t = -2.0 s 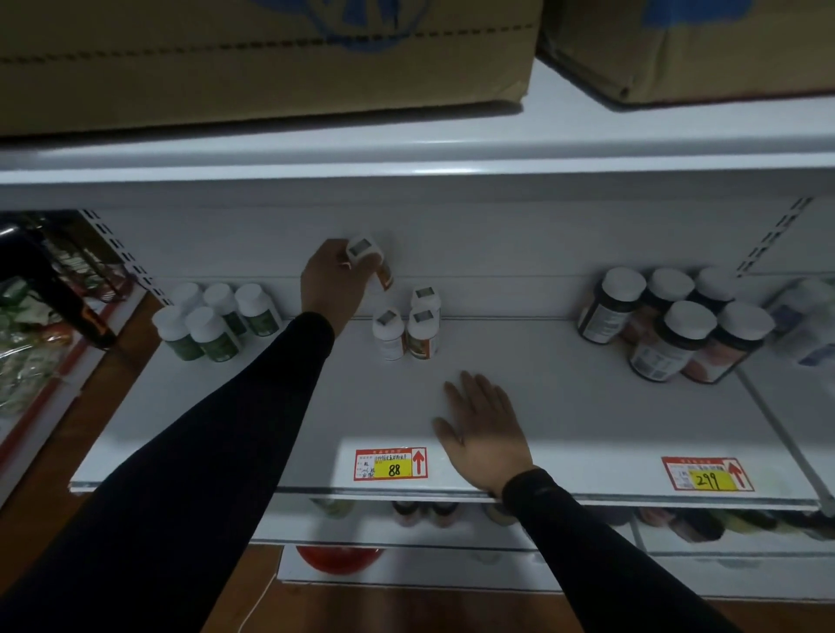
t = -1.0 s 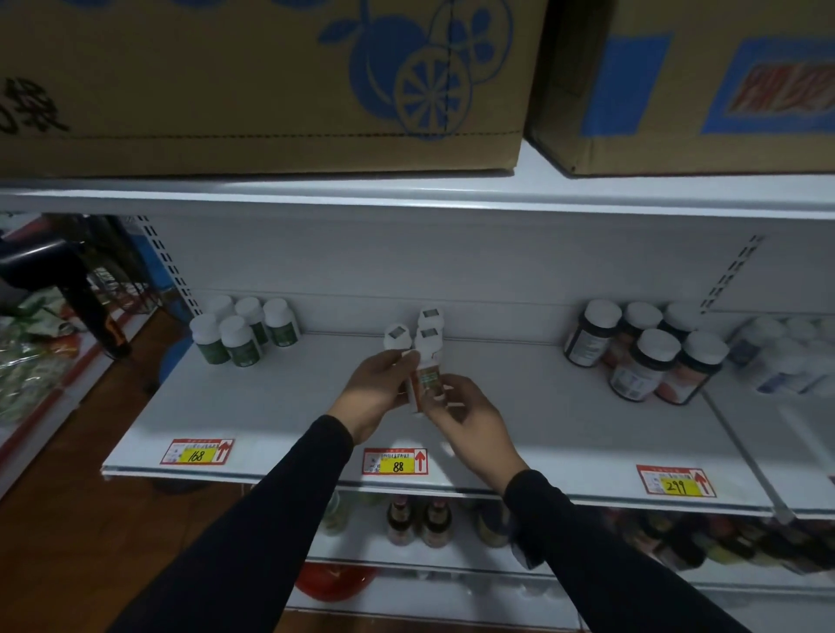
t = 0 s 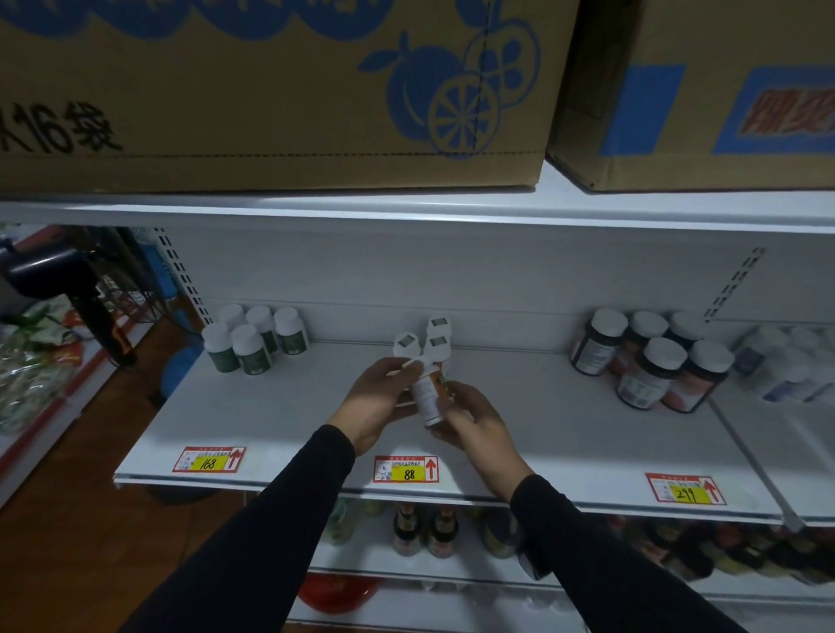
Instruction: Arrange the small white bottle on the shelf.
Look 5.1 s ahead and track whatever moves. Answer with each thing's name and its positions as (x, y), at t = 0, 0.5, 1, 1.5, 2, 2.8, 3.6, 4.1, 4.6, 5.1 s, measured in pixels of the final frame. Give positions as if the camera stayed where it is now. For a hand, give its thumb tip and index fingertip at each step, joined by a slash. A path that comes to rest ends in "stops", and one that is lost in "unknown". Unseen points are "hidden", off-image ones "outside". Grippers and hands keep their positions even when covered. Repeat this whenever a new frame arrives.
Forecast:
small white bottle: (429, 393) (437, 391) (434, 391) (431, 395) (427, 390) (434, 385) (405, 309) (413, 325) stops
left hand: (420, 364)/(424, 365) (421, 364)/(427, 368) (421, 368)/(427, 370) (418, 365)/(432, 387) (421, 371)/(422, 369) (440, 367)/(431, 357) (410, 297)/(399, 296) (415, 324)/(406, 329) (414, 323)/(406, 316) (422, 328)/(411, 309)
right hand: (437, 400)/(437, 384) (453, 393)/(438, 395) (448, 390)/(436, 395) (455, 379)/(421, 407) (442, 388)/(424, 404) (429, 415)/(441, 385) (466, 426)/(479, 425) (467, 425)/(479, 419) (466, 426)/(478, 419) (471, 421)/(478, 395)

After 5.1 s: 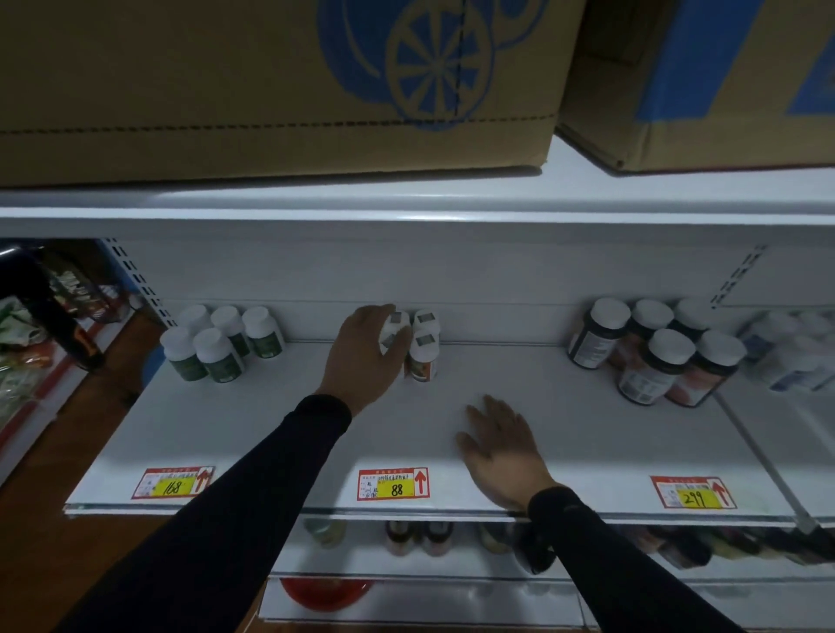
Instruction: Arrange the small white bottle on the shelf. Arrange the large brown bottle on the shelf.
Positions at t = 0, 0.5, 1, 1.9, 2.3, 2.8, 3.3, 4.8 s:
large brown bottle with white cap: (655, 367) (655, 367) (655, 367) (655, 367) (655, 363) (640, 370) (686, 400) (692, 404)
left hand: (405, 329)/(393, 308) (490, 438)/(474, 389) (627, 460)/(590, 412) (732, 441)/(663, 416) (709, 380)/(672, 347) (696, 369)/(647, 352) (727, 389)/(684, 381) (709, 372)/(707, 380)
right hand: (462, 428)/(470, 397) (548, 453)/(563, 417) (748, 481)/(768, 442) (730, 382)/(736, 355) (718, 429)/(721, 396) (707, 450)/(698, 414) (753, 413)/(747, 395) (769, 412)/(703, 419)

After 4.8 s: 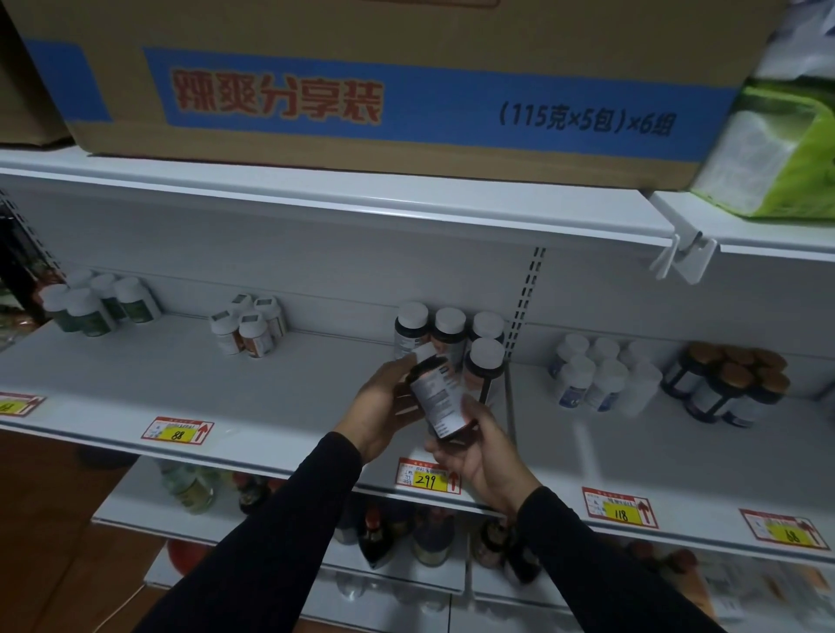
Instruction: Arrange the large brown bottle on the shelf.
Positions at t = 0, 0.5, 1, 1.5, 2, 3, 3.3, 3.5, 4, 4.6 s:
large brown bottle with white cap: (438, 394) (439, 395) (438, 394) (432, 405) (432, 389) (427, 378) (436, 367) (438, 362) (442, 360) (442, 372)
left hand: (417, 358)/(431, 369) (415, 355)/(429, 368) (436, 372)/(440, 380) (424, 370)/(433, 388) (443, 394)/(434, 367) (442, 376)/(431, 353) (450, 367)/(441, 343) (452, 364)/(442, 340) (452, 349)/(438, 326) (499, 364)/(476, 337)
right hand: (459, 399)/(438, 407) (463, 392)/(428, 421) (464, 389)/(426, 422) (461, 396)/(423, 430) (455, 403)/(435, 411) (464, 425)/(473, 401) (470, 435)/(485, 435) (472, 435)/(486, 436) (472, 434)/(484, 437) (480, 441)/(486, 442)

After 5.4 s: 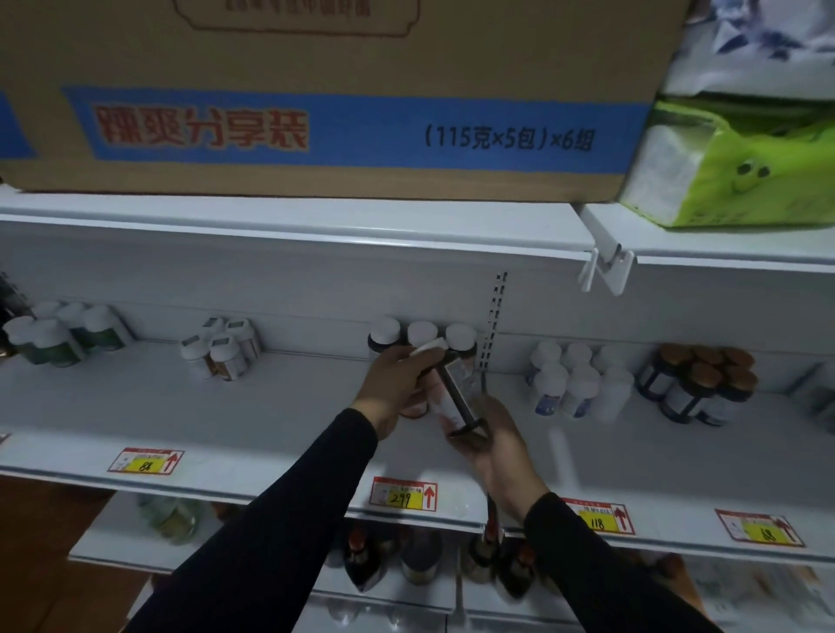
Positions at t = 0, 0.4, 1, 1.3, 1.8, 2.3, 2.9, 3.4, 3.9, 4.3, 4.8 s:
large brown bottle with white cap: (447, 388) (445, 394) (440, 398) (444, 394) (444, 400) (454, 402) (455, 403) (436, 416) (448, 414) (464, 393) (460, 371)
left hand: (442, 350)/(445, 355) (432, 352)/(440, 356) (425, 355)/(434, 365) (421, 349)/(432, 364) (421, 350)/(430, 365) (440, 377)/(443, 382) (455, 426)/(458, 374) (420, 361)/(424, 400) (451, 386)/(442, 388) (473, 388)/(452, 379) (478, 363)/(444, 360)
right hand: (474, 397)/(460, 393) (470, 399)/(438, 416) (472, 403)/(443, 412) (469, 402)/(441, 418) (465, 405)/(435, 415) (486, 400)/(437, 433) (468, 408)/(452, 413) (462, 401)/(429, 424) (469, 416)/(445, 418) (476, 438)/(488, 429) (466, 469)/(495, 448)

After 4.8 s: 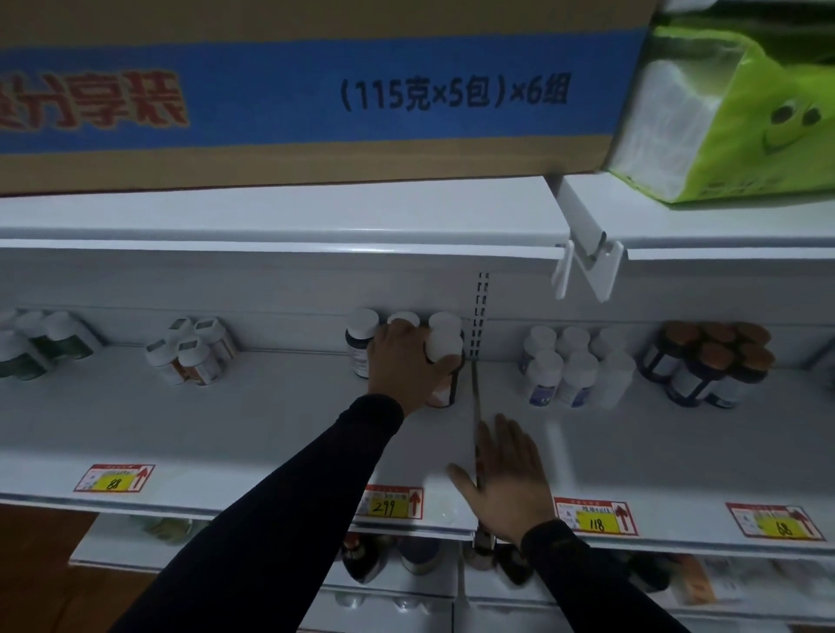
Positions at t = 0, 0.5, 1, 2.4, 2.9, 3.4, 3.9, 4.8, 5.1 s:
large brown bottle with white cap: (445, 325) (445, 325) (445, 325) (449, 331) (447, 329) (448, 315) (470, 334) (435, 388) (421, 392)
left hand: (461, 358)/(426, 354) (450, 367)/(421, 362) (446, 370)/(420, 359) (456, 328)/(429, 321) (460, 331)/(435, 335) (461, 306)/(445, 295) (465, 311)/(460, 299) (406, 339)/(410, 338) (403, 347)/(408, 345)
right hand: (455, 469)/(487, 442) (456, 467)/(487, 438) (456, 461)/(487, 438) (456, 466)/(487, 433) (454, 468)/(487, 434) (454, 469)/(486, 438) (449, 463)/(479, 428) (466, 391)/(432, 402) (455, 388)/(418, 405)

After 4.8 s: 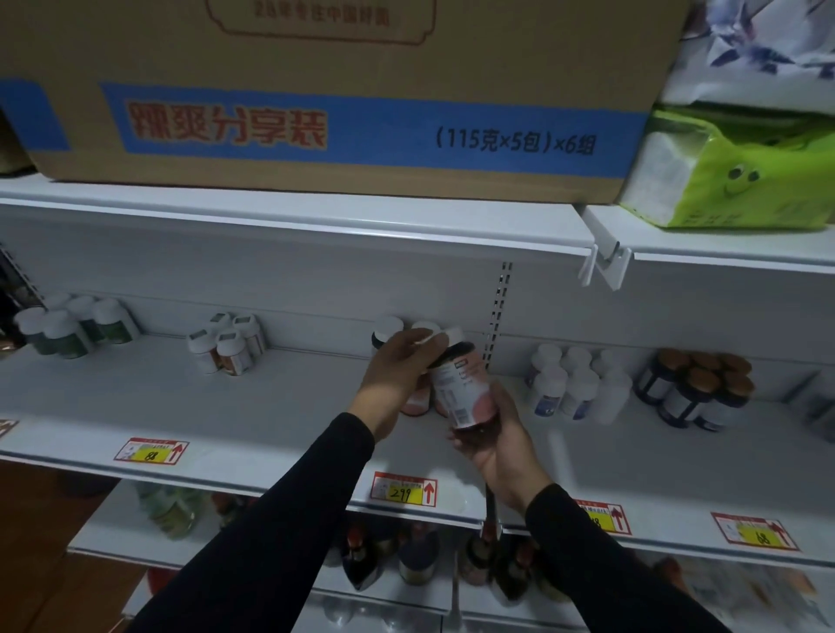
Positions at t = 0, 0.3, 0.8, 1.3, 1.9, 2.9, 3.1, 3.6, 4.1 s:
large brown bottle with white cap: (461, 381) (449, 383) (443, 389) (437, 388) (449, 386) (446, 395) (445, 394) (448, 383) (453, 393)
left hand: (441, 335)/(441, 337) (439, 341)/(439, 343) (439, 354)/(446, 354) (427, 356)/(437, 359) (419, 350)/(431, 367) (434, 358)/(442, 381) (429, 360)/(438, 389) (451, 399)/(446, 350) (456, 408)/(449, 362)
right hand: (488, 385)/(455, 396) (481, 379)/(444, 397) (473, 389)/(438, 401) (469, 389)/(434, 405) (480, 387)/(437, 406) (473, 383)/(420, 424) (472, 378)/(415, 423) (460, 385)/(435, 391) (468, 394)/(441, 399)

